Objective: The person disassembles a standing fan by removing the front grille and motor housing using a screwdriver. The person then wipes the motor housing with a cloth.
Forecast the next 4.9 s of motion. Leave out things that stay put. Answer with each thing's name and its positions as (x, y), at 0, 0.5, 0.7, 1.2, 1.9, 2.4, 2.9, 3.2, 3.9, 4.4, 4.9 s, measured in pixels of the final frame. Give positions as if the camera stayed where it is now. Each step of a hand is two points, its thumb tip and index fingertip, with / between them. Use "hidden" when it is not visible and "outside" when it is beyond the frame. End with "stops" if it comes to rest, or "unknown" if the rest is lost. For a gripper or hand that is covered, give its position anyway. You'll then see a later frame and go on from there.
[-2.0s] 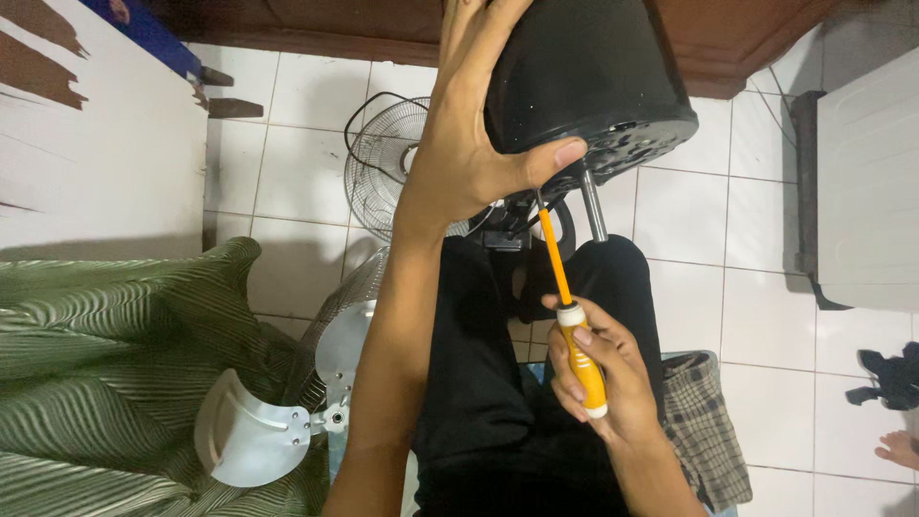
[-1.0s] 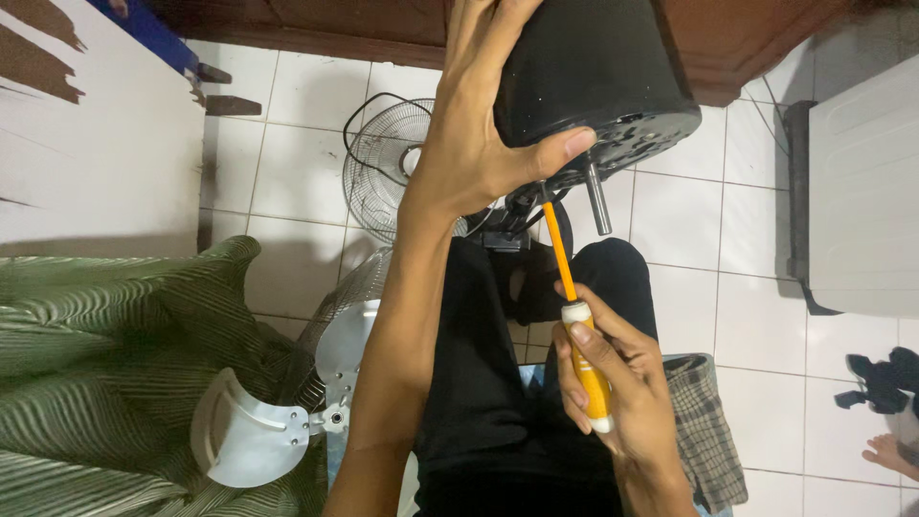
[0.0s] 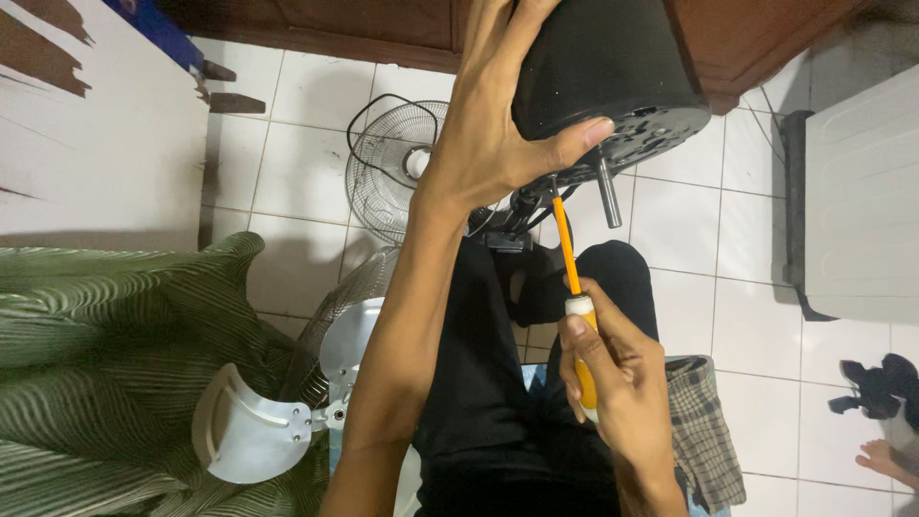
yellow screwdriver: (579, 306) (579, 306) (587, 308) (588, 312) (633, 362) (597, 316) (604, 301) (604, 301) (600, 302) (601, 302) (714, 103)
black standing fan motor housing: (609, 75) (611, 75) (613, 76) (615, 77) (591, 80) (585, 76) (590, 74) (589, 75) (586, 76) (582, 77) (570, 58)
left hand: (605, 142)/outside (605, 140)/outside (613, 140)/outside (614, 147)/(574, 5) (562, 144)/outside (541, 136)/outside (547, 143)/outside (548, 146)/outside (540, 141)/(537, 1) (535, 139)/(532, 0) (520, 91)/outside
right hand: (572, 317)/(566, 277) (572, 320)/(567, 280) (591, 319)/(570, 280) (589, 324)/(570, 282) (621, 377)/(617, 341) (582, 335)/(580, 298) (587, 317)/(590, 281) (588, 319)/(592, 283) (586, 318)/(585, 288) (584, 320)/(589, 288) (693, 134)/(709, 75)

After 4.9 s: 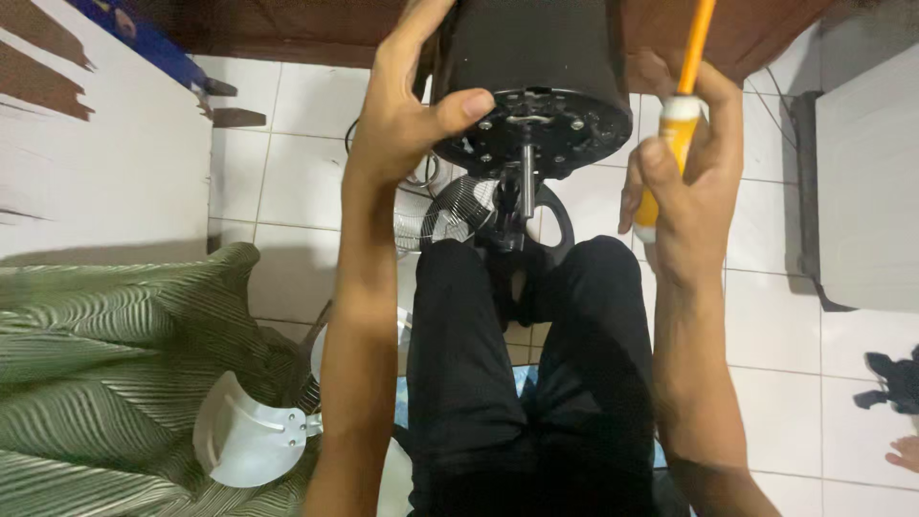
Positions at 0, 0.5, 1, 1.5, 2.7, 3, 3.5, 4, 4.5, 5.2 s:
yellow screwdriver: (682, 108) outside outside (694, 48) (569, 338) (571, 315) (565, 311) (599, 323) (585, 293) (586, 243)
black standing fan motor housing: (534, 69) (536, 42) (544, 43) (561, 67) (584, 103) (583, 111) (592, 118) (592, 106) (603, 103) (595, 100)
left hand: (484, 105)/outside (586, 206)/(429, 127) (563, 185)/(420, 98) (491, 172)/(471, 140) (526, 202)/(503, 210) (520, 207)/(501, 215) (533, 216)/(513, 229) (558, 274)/(481, 180) (545, 221)/(527, 205) (524, 200)/(525, 193)
right hand: (659, 141)/(679, 78) outside (623, 1)/outside (615, 67)/outside (545, 345)/(587, 298) (548, 324)/(591, 278) (547, 321)/(588, 287) (582, 333)/(615, 289) (574, 293)/(572, 276) (560, 225)/(589, 201)

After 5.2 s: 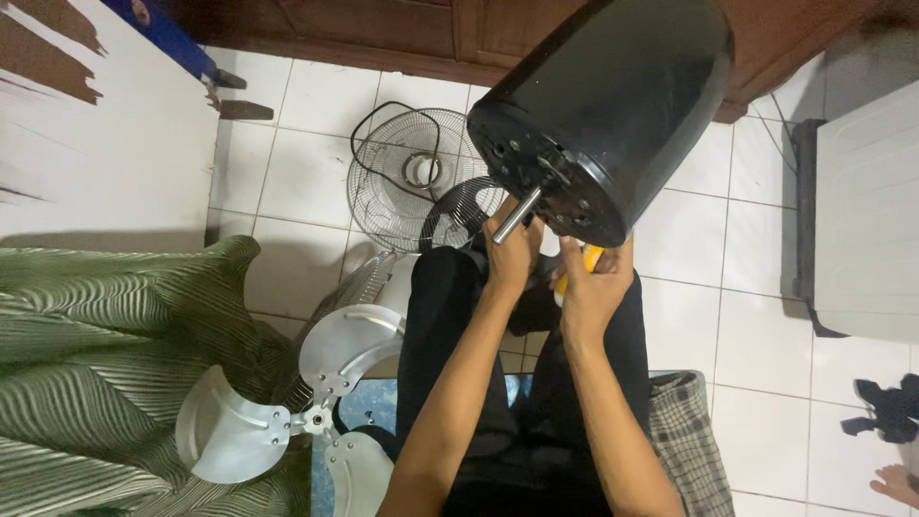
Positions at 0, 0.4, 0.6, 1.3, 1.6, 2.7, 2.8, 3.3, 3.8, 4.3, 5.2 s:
yellow screwdriver: (587, 258) (571, 257) (575, 252) (586, 248) (583, 243) (591, 237) (592, 236) (574, 239) (671, 242) (687, 214) (425, 404)
black standing fan motor housing: (606, 115) (597, 116) (591, 111) (596, 117) (591, 108) (586, 127) (589, 126) (573, 102) (585, 91) (612, 85) (525, 188)
left hand: (528, 209)/(529, 203) (542, 222)/(534, 213) (540, 222)/(525, 208) (555, 241)/(546, 202) (553, 242)/(530, 186) (534, 218)/(535, 203) (534, 212)/(531, 208) (555, 215)/(542, 191) (533, 245)/(518, 169) (549, 154)/(545, 68) (408, 424)/(404, 408)
right hand: (563, 238)/(593, 216) (572, 215)/(596, 199) (578, 206)/(594, 195) (587, 203)/(576, 198) (585, 198)/(575, 197) (575, 215)/(596, 195) (572, 213)/(594, 196) (585, 195)/(572, 186) (670, 251)/(668, 218) (659, 198)/(674, 175) (433, 423)/(429, 389)

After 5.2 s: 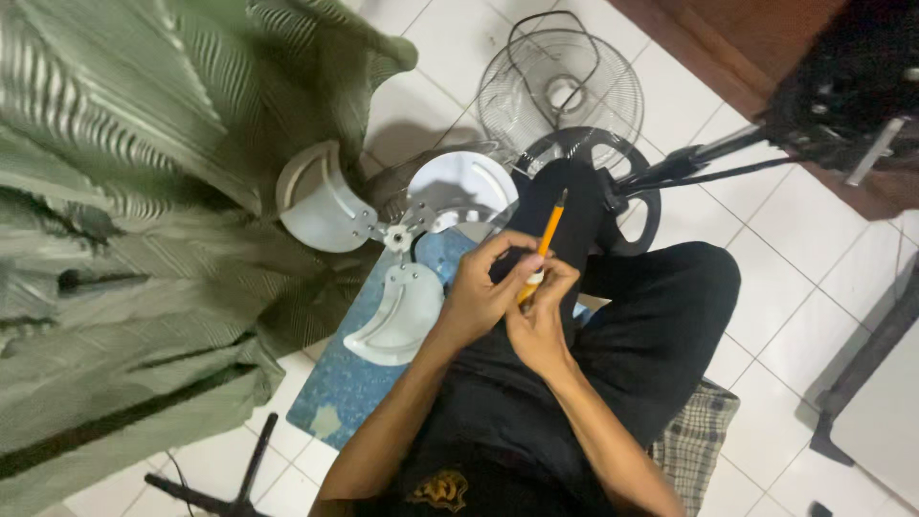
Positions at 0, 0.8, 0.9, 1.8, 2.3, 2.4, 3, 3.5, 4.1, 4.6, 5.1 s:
yellow screwdriver: (538, 266) (396, 280) (402, 282) (422, 267) (422, 267) (422, 268) (422, 267) (417, 268) (404, 278) stops
plaid cloth: (696, 442) (696, 442) (696, 442) (696, 442) (696, 442) (696, 442) (696, 442) (696, 442) (696, 442) (704, 471) (687, 484)
left hand: (536, 264)/(535, 251) (381, 295)/(382, 282) (389, 296)/(388, 284) (414, 276)/(416, 271) (418, 278)/(418, 271) (420, 281)/(418, 271) (429, 294)/(420, 268) (438, 266)/(430, 244) (592, 303)/(600, 260) (712, 462)/(729, 447) (713, 450)/(728, 432)
right hand: (513, 295)/(539, 261) (427, 274)/(431, 243) (426, 276)/(429, 242) (443, 279)/(442, 271) (453, 279)/(448, 273) (453, 280)/(450, 274) (455, 292)/(450, 267) (471, 268)/(455, 257) (658, 341)/(662, 322) (666, 452)/(712, 457) (684, 469)/(693, 458)

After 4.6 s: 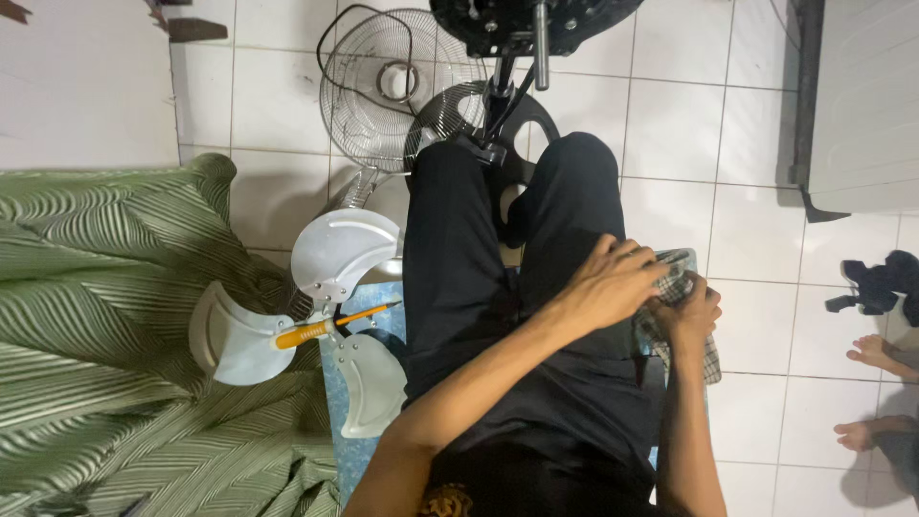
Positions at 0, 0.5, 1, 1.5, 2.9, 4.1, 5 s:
black standing fan motor housing: (531, 20) (531, 20) (531, 20) (531, 20) (531, 20) outside outside
plaid cloth: (672, 299) (663, 320) (666, 318) (661, 316) (639, 266) outside outside
left hand: (657, 292)/(664, 268) (654, 280)/(658, 256) (646, 283)/(652, 263) (639, 290)/(655, 277) (621, 258)/(613, 248) outside outside
right hand: (648, 300)/(688, 276) (666, 306)/(669, 290) (665, 297)/(672, 290) (663, 294)/(673, 285) (626, 290)/(665, 234) (594, 11)/outside outside

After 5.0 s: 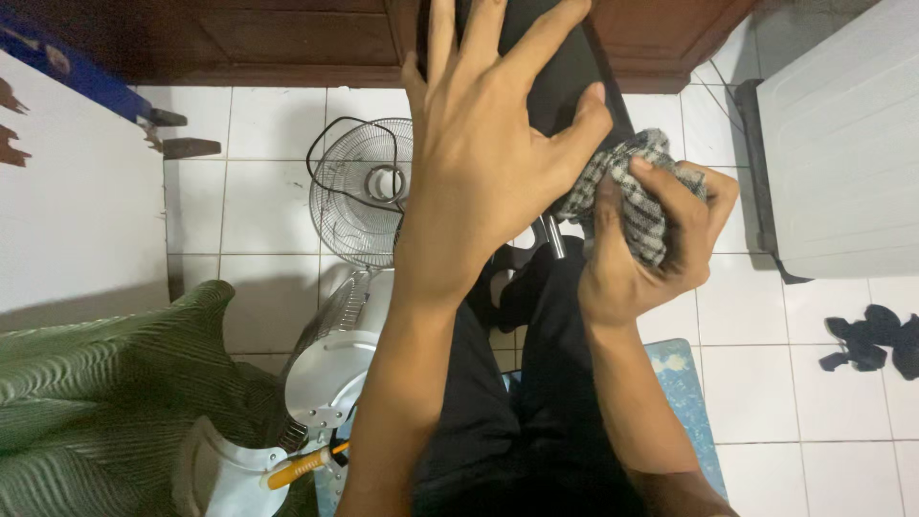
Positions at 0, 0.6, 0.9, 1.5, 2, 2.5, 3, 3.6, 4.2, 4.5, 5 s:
black standing fan motor housing: (553, 93) (539, 93) (521, 86) (519, 80) (531, 80) (518, 84) (515, 70) (540, 80) (568, 92) (548, 97) (544, 99)
plaid cloth: (635, 194) (640, 197) (621, 214) (609, 192) (635, 189) (595, 212) (604, 171) (595, 194) (535, 250) (491, 260) (502, 251)
left hand: (590, 102)/(582, 10) (595, 114)/(585, 21) (573, 92)/(562, 13) (558, 78)/(552, 1) (528, 74)/(540, 4) (519, 92)/(525, 18) (514, 79)/(530, 16) (540, 81)/(547, 19) (590, 57)/outside (561, 36)/outside (550, 34)/outside
right hand: (607, 192)/(633, 187) (613, 199)/(641, 194) (608, 205)/(634, 192) (586, 198)/(610, 187) (614, 210)/(651, 186) (560, 224)/(582, 197) (570, 223)/(569, 199) (577, 232)/(578, 220) (515, 283)/(552, 261) (472, 271)/(473, 242) (476, 263)/(486, 240)

